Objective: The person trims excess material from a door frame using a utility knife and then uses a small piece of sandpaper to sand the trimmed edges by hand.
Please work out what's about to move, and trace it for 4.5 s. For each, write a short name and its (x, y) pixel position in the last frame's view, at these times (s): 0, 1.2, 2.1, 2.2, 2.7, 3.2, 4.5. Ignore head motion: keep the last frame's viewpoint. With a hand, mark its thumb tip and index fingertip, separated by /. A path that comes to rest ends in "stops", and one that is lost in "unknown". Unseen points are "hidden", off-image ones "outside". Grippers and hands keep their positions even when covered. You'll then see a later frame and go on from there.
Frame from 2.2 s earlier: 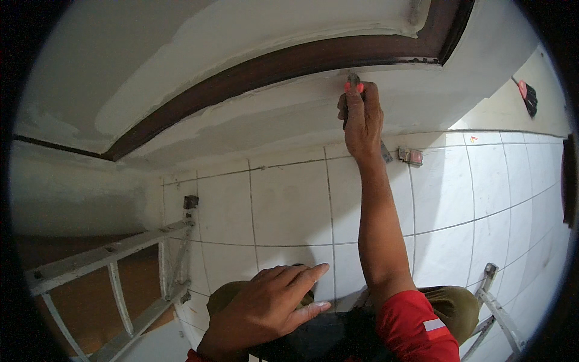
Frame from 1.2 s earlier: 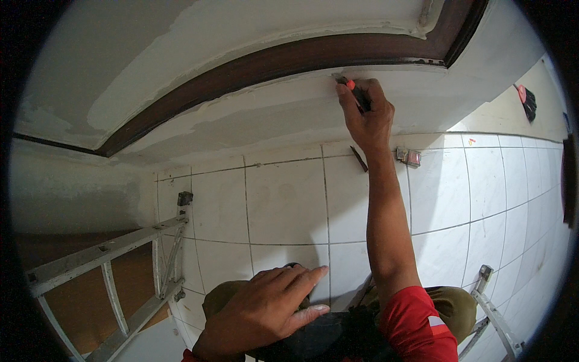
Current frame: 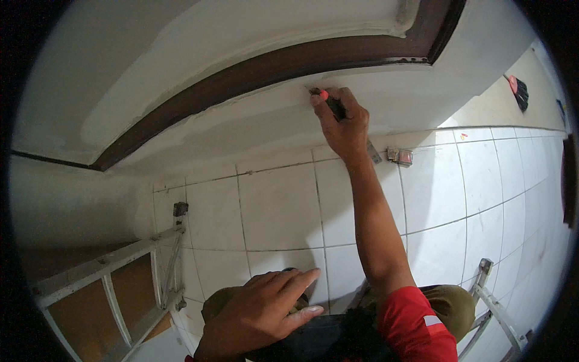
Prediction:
red and black utility knife: (332, 103) (281, 192) (305, 168) (306, 167) (309, 169) (309, 167) (537, 297)
left hand: (319, 315)/(312, 272) (320, 321)/(317, 281) (324, 330)/(322, 290) (324, 331)/(322, 291) (327, 330)/(323, 288) (326, 325)/(320, 283) (346, 188)/(345, 180)
right hand: (314, 99)/(324, 96) (276, 189)/(281, 195) (307, 170)/(304, 167) (309, 170)/(305, 167) (314, 170)/(309, 171) (315, 170)/(308, 169) unknown

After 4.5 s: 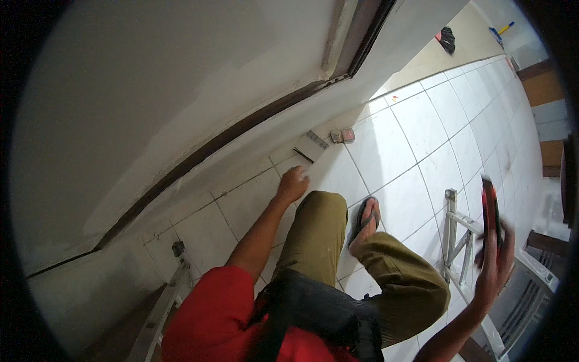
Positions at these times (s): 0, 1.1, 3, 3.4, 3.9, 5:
red and black utility knife: (490, 217) (428, 249) (283, 172) (290, 165) (278, 169) (269, 171)
left hand: (307, 177)/(303, 171) (275, 179)/(272, 167) (242, 234)/(216, 211) stops
right hand: (494, 232)/(496, 220) (435, 264)/(437, 247) (283, 173)/(286, 176) (284, 168)/(288, 169) (279, 171)/(285, 172) (268, 175)/(274, 175)

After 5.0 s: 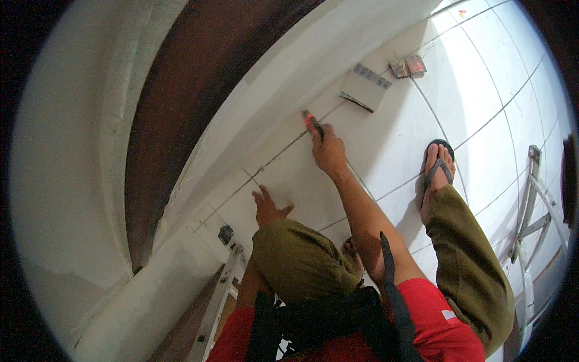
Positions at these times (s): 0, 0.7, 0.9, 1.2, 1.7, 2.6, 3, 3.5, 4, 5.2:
red and black utility knife: (314, 127) (326, 138) (339, 154) (408, 156) (406, 148) (392, 154) (390, 157) (402, 144) (392, 154) (382, 166)
left hand: (294, 207)/(259, 187) (294, 207)/(258, 186) (289, 205)/(259, 185) (271, 196)/(266, 179) (272, 194)/(261, 181) (269, 198)/(260, 183) (265, 200)/(264, 185) (265, 198)/(265, 183) (265, 200)/(265, 184) (287, 199)/(260, 180)
right hand: (313, 133)/(321, 130) (327, 141)/(335, 139) (336, 157)/(340, 157) (404, 156)/(401, 160) (398, 154)/(397, 156) (400, 157)/(400, 162) (395, 161)/(397, 164) (397, 150)/(399, 152) (396, 157)/(397, 159) (385, 168)/(386, 175)

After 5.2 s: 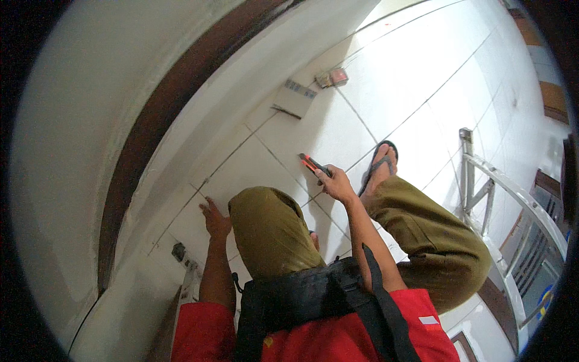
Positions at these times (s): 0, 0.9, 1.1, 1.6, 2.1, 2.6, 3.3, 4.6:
red and black utility knife: (316, 167) (524, 143) (461, 124) (405, 78) (388, 98) (410, 129) (409, 129) hidden
left hand: (232, 214)/(205, 197) (236, 207)/(205, 190) (227, 196)/(207, 187) (192, 195)/(187, 187) (410, 129)/(382, 76) (439, 112)/(428, 80) (439, 112)/(427, 81) (389, 262)/(372, 204)
right hand: (318, 168)/(321, 176) (538, 173)/(526, 162) (482, 139)/(471, 134) (423, 84)/(413, 82) (419, 112)/(400, 107) (439, 146)/(419, 133) (437, 154)/(419, 135) (345, 84)/(351, 76)

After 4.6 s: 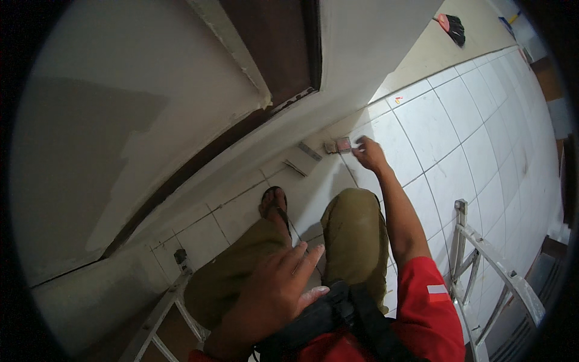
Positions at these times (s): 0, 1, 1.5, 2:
folded sandpaper sheet with grey backing: (302, 159) (307, 161) (366, 164) (363, 175)
left hand: (324, 292)/(317, 247) (322, 282)/(308, 231) (354, 168)/(345, 154) (347, 169)/(343, 170)
right hand: (350, 151)/(358, 144) (309, 168)/(313, 159) (355, 171)/(375, 151) (346, 189)/(367, 162)

